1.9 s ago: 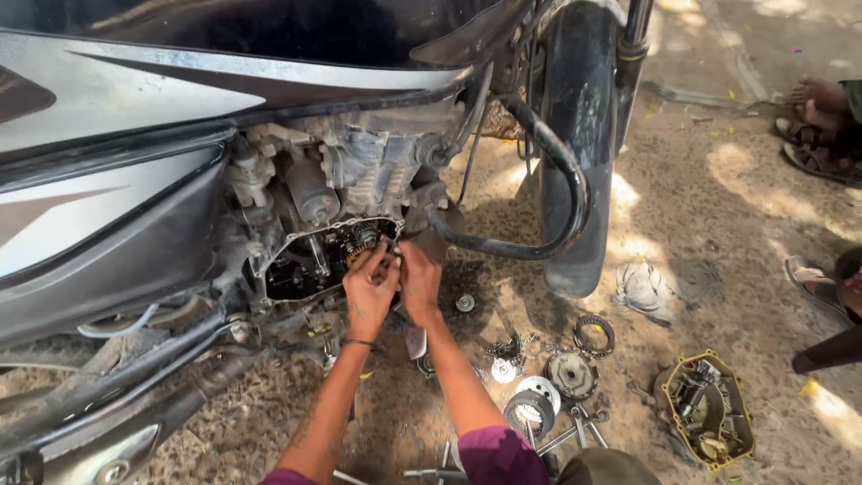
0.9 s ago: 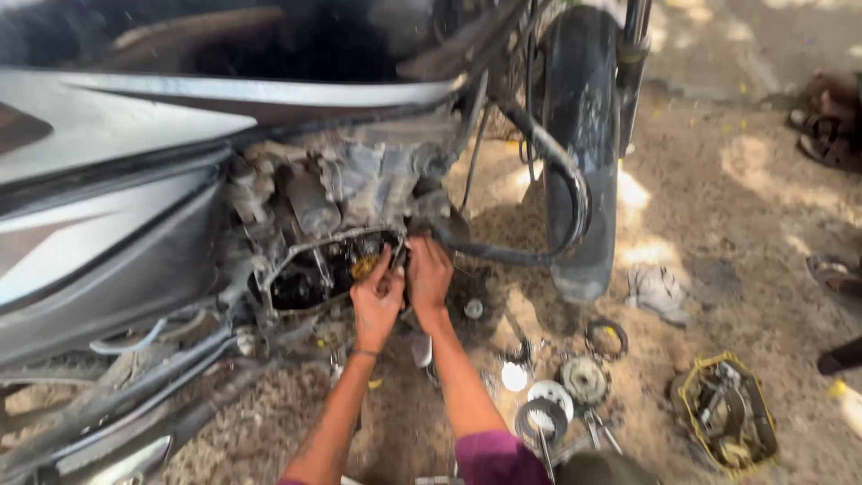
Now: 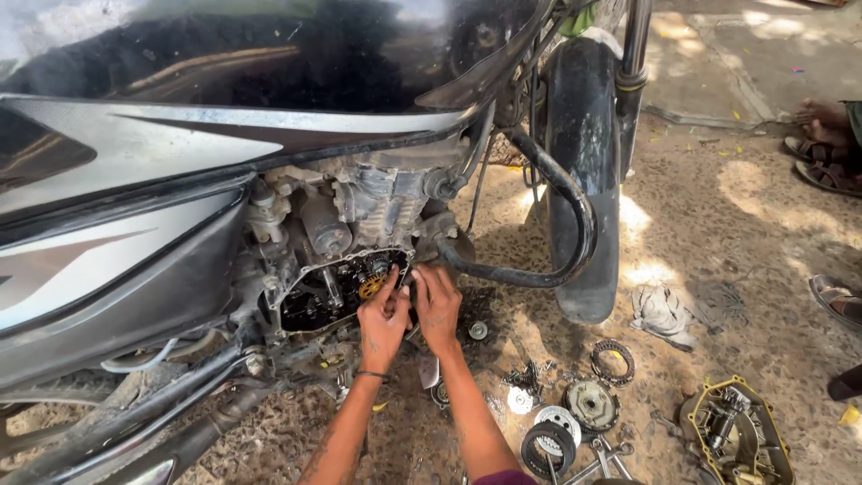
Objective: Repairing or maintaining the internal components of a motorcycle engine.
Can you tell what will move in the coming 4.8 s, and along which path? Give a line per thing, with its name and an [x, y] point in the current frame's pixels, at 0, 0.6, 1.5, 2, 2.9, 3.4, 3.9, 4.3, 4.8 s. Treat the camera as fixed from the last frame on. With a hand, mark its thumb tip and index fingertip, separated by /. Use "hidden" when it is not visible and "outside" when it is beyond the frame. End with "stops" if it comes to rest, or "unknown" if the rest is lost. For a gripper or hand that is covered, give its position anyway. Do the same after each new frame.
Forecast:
hacksaw blade: hidden [479, 353] hidden hidden hidden [462, 224] [449, 227] [446, 227] [440, 230]
left hand: [406, 290]/[396, 266] [407, 322]/[403, 295] unknown
right hand: [418, 277]/[419, 266] [402, 286]/[404, 275] unknown

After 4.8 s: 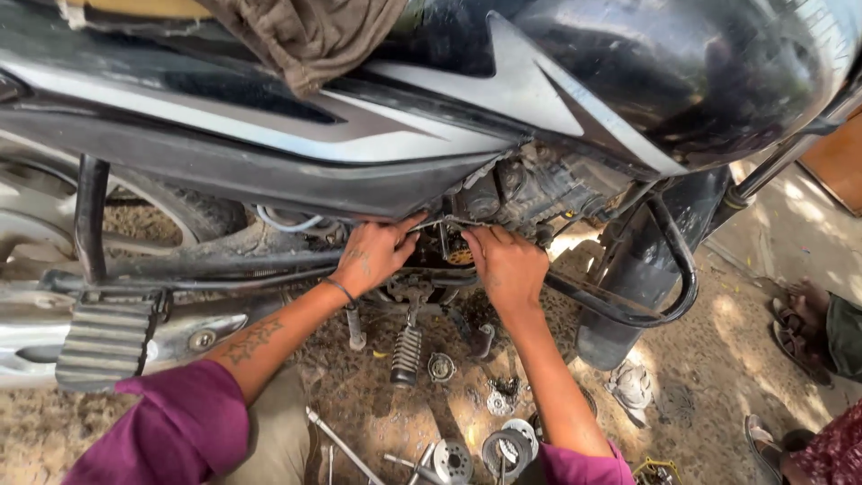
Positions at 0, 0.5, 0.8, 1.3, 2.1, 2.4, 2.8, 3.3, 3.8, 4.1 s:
hacksaw blade: [572, 282] [534, 291] [516, 296] [491, 302] [488, 306] [472, 295] [457, 275] [449, 269] [446, 266] [441, 264]
left hand: [415, 237]/[423, 211] [391, 253]/[408, 230] [377, 259]/[397, 236] [390, 254]/[394, 239] [388, 296]/[401, 285] [388, 278]/[387, 272] [376, 266]/[376, 261] stops
right hand: [467, 233]/[477, 235] [456, 244]/[462, 242] [438, 263]/[428, 246] [449, 290]/[434, 271] [434, 293]/[435, 285] [410, 273]/[412, 266] [407, 268]/[403, 257] stops

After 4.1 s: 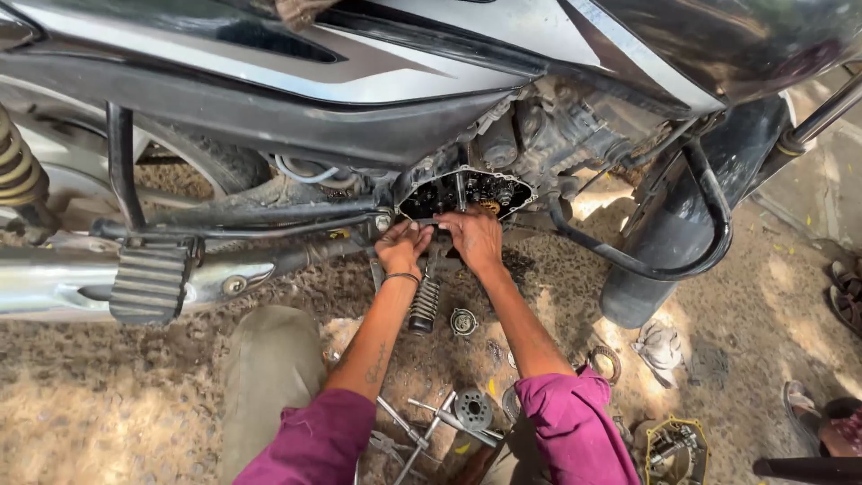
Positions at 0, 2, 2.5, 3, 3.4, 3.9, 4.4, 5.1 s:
hacksaw blade: [478, 224] [452, 236] [452, 236] [453, 237] [478, 234] [496, 227] stops
left hand: [416, 227]/[411, 227] [415, 243]/[407, 247] [415, 236]/[416, 238] [421, 238]/[415, 244] [427, 243]/[423, 243] [428, 241]/[426, 247] stops
right hand: [445, 225]/[439, 215] [486, 203]/[483, 192] unknown

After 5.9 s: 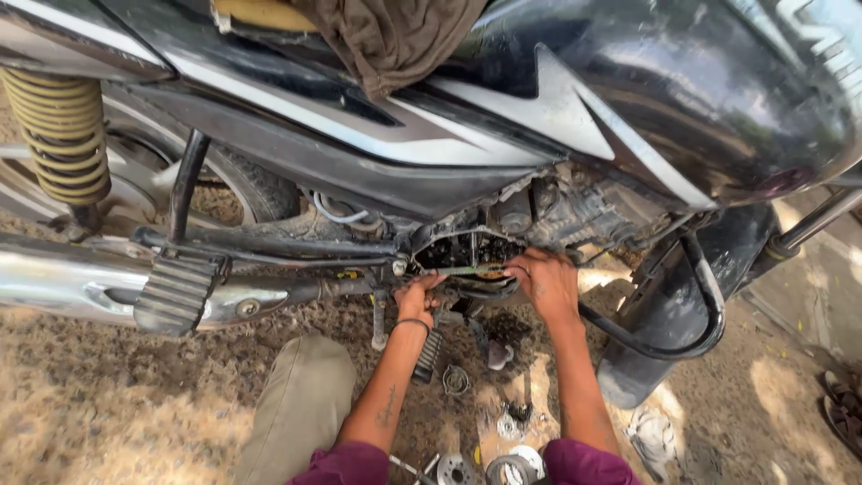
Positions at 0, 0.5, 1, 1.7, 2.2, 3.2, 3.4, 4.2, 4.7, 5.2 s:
hacksaw blade: [501, 268] [499, 267] [501, 268] [500, 263] [500, 257] [498, 256] [474, 263] [461, 251] [485, 254] [494, 250]
left hand: [433, 270]/[427, 277] [430, 268]/[425, 279] [429, 266]/[425, 278] [429, 264]/[425, 272] [427, 260]/[422, 272] [433, 262]/[424, 268] [434, 264]/[422, 267] [408, 256]/[401, 263] [429, 253]/[425, 256] [430, 251]/[428, 261]
right hand: [507, 268]/[510, 261] [511, 265]/[511, 260] [509, 265]/[512, 259] [512, 265]/[512, 259] [510, 261]/[511, 255] [515, 261]/[514, 257] [510, 264]/[508, 257] [489, 256]/[484, 246] [515, 256]/[507, 251] [505, 252]/[509, 247]

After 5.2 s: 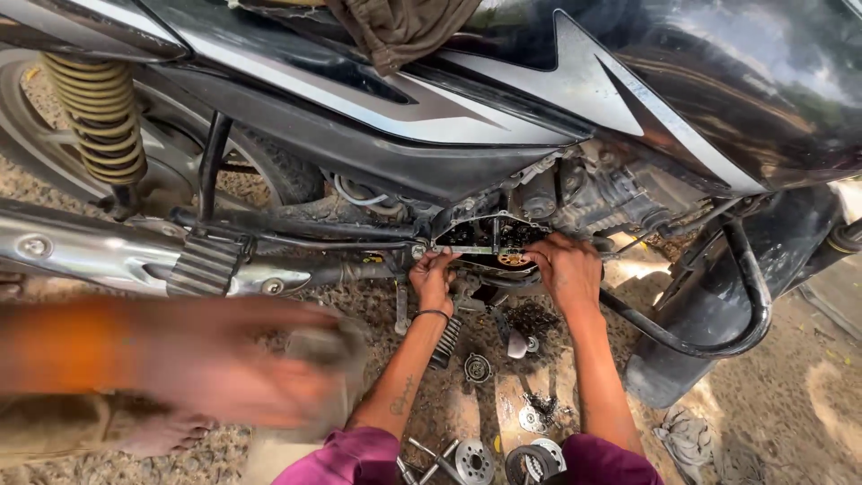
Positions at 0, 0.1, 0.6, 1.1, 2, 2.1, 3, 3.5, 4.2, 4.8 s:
hacksaw blade: [515, 251] [516, 250] [530, 257] [526, 259] [525, 252] [524, 254] [526, 254] [525, 264] stops
cylindrical metal socket: hidden [431, 371] [431, 371] [431, 371] [431, 371] [431, 371] [431, 371] [431, 371] [476, 368] [497, 361]
right hand: [527, 253]/[531, 248] [532, 253]/[535, 248] [557, 274]/[537, 251] [553, 277]/[534, 257] [547, 268]/[531, 253] [539, 265]/[533, 254] [546, 265]/[532, 255] [457, 434]/[458, 424] [465, 378]/[477, 360] [508, 367]/[498, 360]

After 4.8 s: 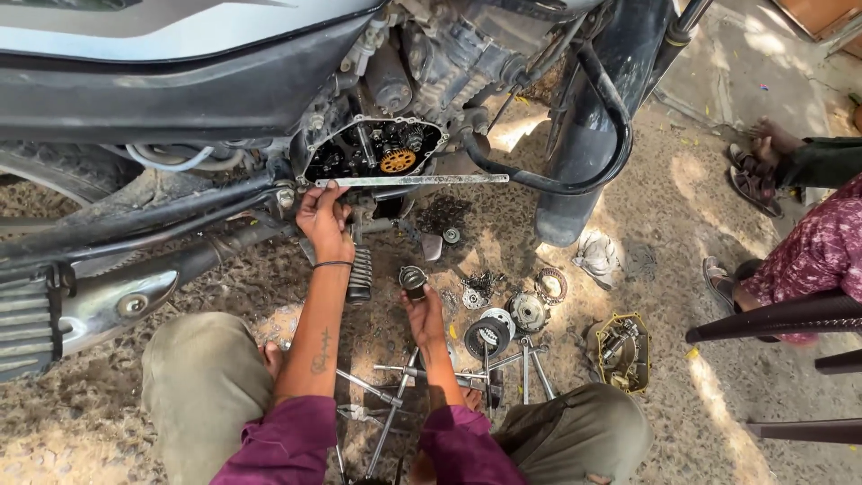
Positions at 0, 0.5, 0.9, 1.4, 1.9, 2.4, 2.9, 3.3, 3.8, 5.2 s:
hacksaw blade: [412, 179] [413, 181] [411, 183] [406, 175] [407, 180] [407, 178] [399, 161] [403, 174] [401, 165] [402, 163]
cylindrical metal socket: [414, 283] [413, 283] [427, 307] [449, 295] stops
right hand: [427, 286]/[417, 281] [422, 289]/[417, 275] [416, 311]/[432, 292] [431, 329]/[459, 311] [404, 305]/[409, 301] [475, 266]/[482, 256] [380, 176]/[380, 176] [385, 167]/[382, 172] [391, 164]/[386, 169] [395, 151]/[392, 159]

